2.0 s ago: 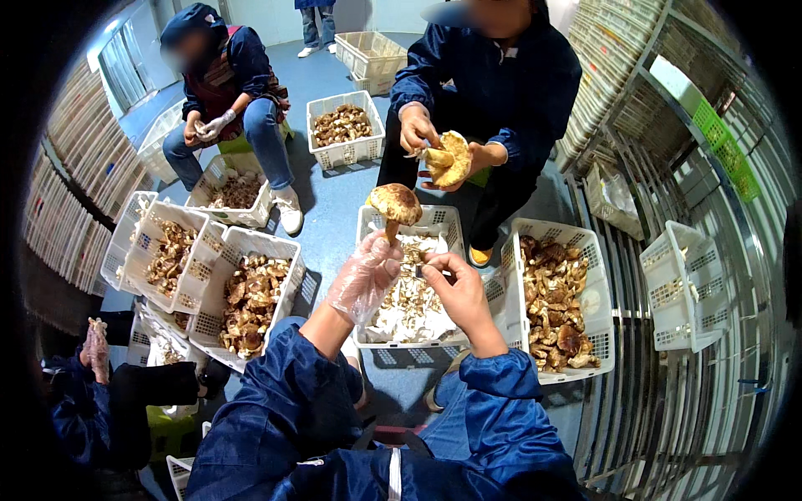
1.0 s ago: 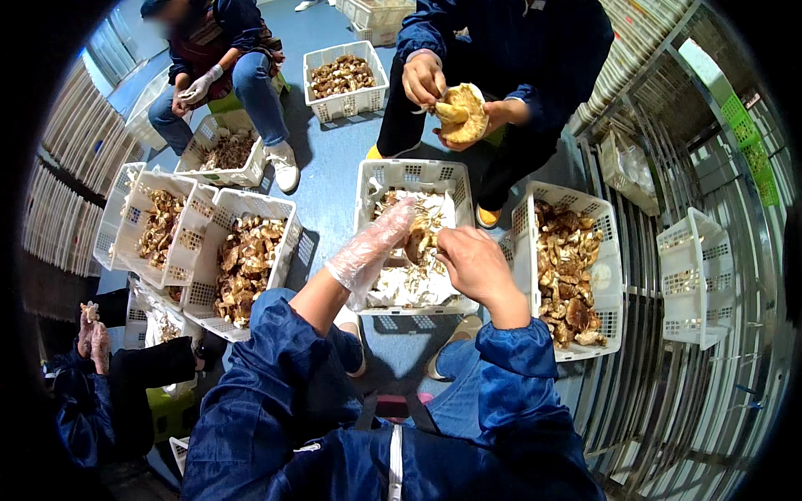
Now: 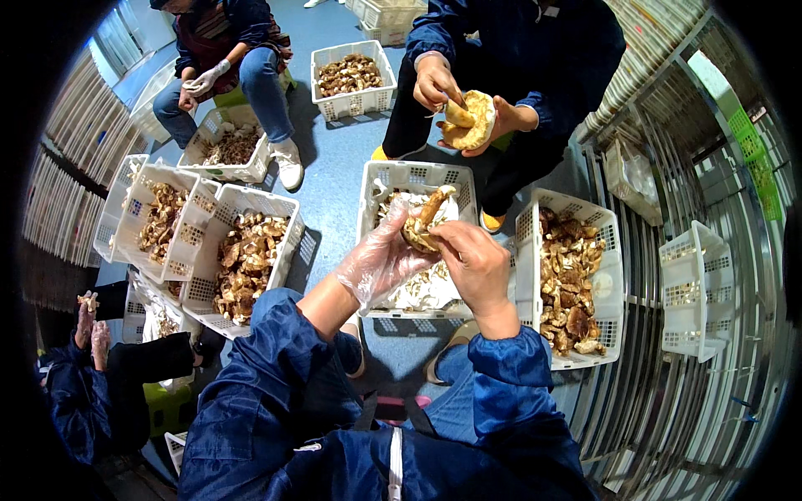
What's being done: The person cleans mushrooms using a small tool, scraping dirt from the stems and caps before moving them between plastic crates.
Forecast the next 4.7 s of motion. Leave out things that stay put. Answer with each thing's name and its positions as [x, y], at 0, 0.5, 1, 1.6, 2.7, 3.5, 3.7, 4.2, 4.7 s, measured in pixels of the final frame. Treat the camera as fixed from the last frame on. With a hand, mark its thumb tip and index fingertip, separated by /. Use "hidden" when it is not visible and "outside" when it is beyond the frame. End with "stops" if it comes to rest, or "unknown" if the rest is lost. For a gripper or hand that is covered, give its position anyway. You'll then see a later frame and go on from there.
brown-capped mushroom with long stem: [422, 228] [417, 227] [418, 230] [410, 230] [412, 239] [414, 244] [406, 235] [400, 221] [413, 218]
small metal scraping knife: [432, 234] [429, 233] [434, 234] [421, 235] [429, 244] [474, 215] [475, 212] [446, 226] [459, 228]
left hand: [394, 202]/[431, 212] [399, 205]/[431, 213] [396, 207]/[427, 215] [386, 198]/[426, 213] [399, 207]/[434, 222] [398, 207]/[432, 225] [384, 203]/[423, 219] [375, 189]/[426, 211] [390, 188]/[433, 210]
right hand: [437, 240]/[436, 228] [435, 239]/[436, 230] [436, 236]/[441, 228] [435, 244]/[438, 233] [425, 245]/[429, 238] [482, 217]/[487, 213] [477, 221]/[482, 216] [455, 229]/[463, 224] [463, 230]/[470, 223]

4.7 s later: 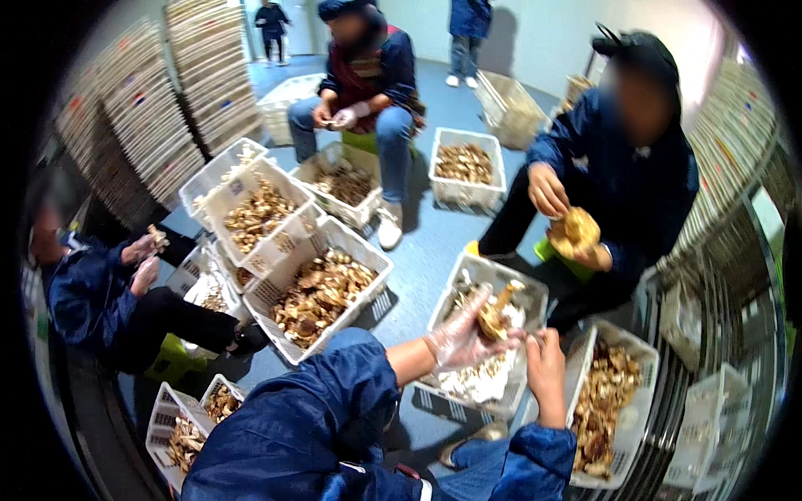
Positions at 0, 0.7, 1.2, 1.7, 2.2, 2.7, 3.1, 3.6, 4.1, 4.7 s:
brown-capped mushroom with long stem: [494, 317] [484, 313] [485, 314] [482, 315] [491, 328] [494, 328] [490, 329] stops
small metal scraping knife: [526, 336] [519, 331] [519, 332] [512, 333] [503, 334] [503, 335] [506, 329] [499, 334] [507, 328] hidden
left hand: [484, 287]/[510, 315] [474, 286]/[499, 305] [474, 285]/[500, 311] [470, 286]/[497, 308] [487, 300]/[507, 315] [494, 308]/[508, 318] [490, 302]/[509, 320] [488, 306]/[505, 324] stops
right hand: [530, 338]/[536, 334] [523, 334]/[529, 329] [523, 337]/[530, 332] [518, 338]/[522, 332] [502, 339]/[507, 331] [504, 336]/[510, 328] [506, 334]/[511, 328] [505, 337]/[510, 328] [509, 333]/[517, 325] [502, 344]/[504, 332]

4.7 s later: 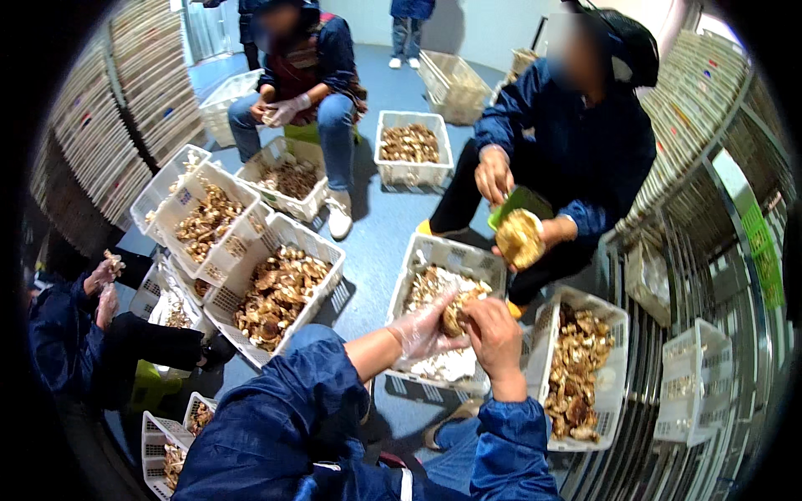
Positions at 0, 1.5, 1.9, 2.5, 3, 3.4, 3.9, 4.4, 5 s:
brown-capped mushroom with long stem: [456, 313] [463, 304] [462, 307] [459, 307] [458, 304] [458, 306] [451, 310] [439, 297] [443, 296]
small metal scraping knife: hidden [468, 309] [470, 309] [472, 308] [473, 303] [472, 303] [511, 296] [494, 297] [493, 298]
left hand: [455, 287]/[475, 302] [452, 287]/[466, 286] [454, 291]/[458, 283] [455, 289]/[461, 288] [457, 292]/[456, 285] [458, 291]/[468, 290] [444, 286]/[457, 298] [423, 265]/[453, 279] [428, 265]/[463, 276]
right hand: [467, 322]/[468, 310] [472, 315]/[477, 307] [466, 317]/[472, 311] [470, 316]/[475, 308] [473, 313]/[479, 306] [474, 312]/[480, 305] [506, 300]/[513, 300] [497, 300]/[505, 299] [492, 301]/[493, 299]

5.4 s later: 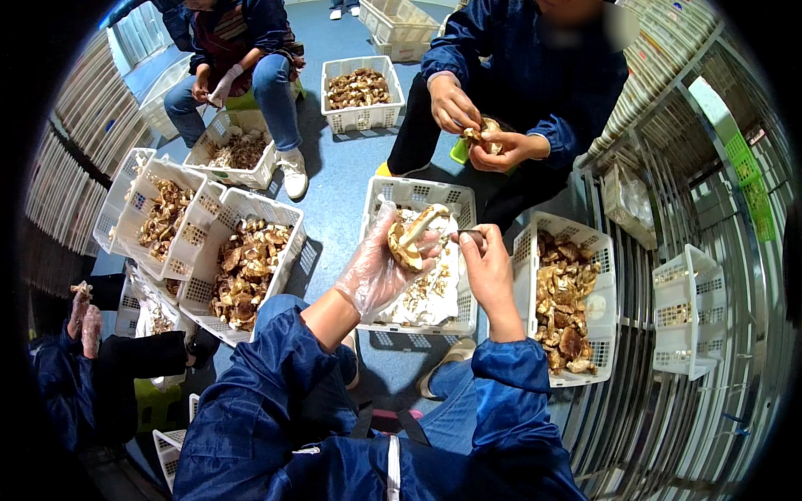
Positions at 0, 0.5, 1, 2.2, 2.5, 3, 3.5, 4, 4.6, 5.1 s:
brown-capped mushroom with long stem: [407, 240] [408, 244] [405, 238] [423, 243] [421, 247] [420, 255] [423, 254] [428, 255] [426, 252] [424, 259]
small metal scraping knife: [461, 235] [458, 228] [452, 227] [436, 256] [438, 260] [440, 259] [442, 259] [447, 259] [444, 261] [489, 234]
left hand: [383, 211]/[423, 217] [387, 207]/[430, 217] [386, 203]/[431, 213] [421, 244]/[417, 225] [425, 273]/[410, 235] [427, 285]/[411, 252] [430, 286]/[415, 252] [431, 280]/[417, 245] [429, 275]/[424, 245] [420, 271]/[417, 245]
right hand: [464, 237]/[468, 233] [459, 227]/[461, 222] [455, 233]/[459, 232] [444, 262]/[448, 251] [436, 268]/[442, 258] [442, 268]/[447, 256] [445, 270]/[452, 259] [451, 269]/[458, 260] [447, 268]/[452, 259] [490, 242]/[499, 238]

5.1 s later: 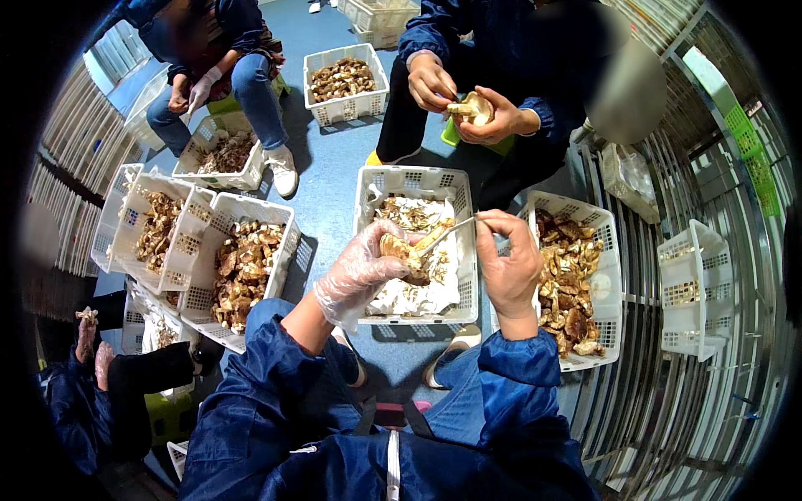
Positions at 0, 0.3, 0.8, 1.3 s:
brown-capped mushroom with long stem: [409, 252] [405, 252] [394, 244] [405, 243]
small metal scraping knife: [477, 219] [479, 217] [463, 216] [458, 217]
left hand: [405, 265]/[402, 236] [390, 242]/[404, 227] [374, 237]/[395, 222] [402, 261]/[403, 226]
right hand: [479, 228]/[488, 223] [485, 220]/[491, 219] [465, 219]/[472, 214] [458, 219]/[460, 219]

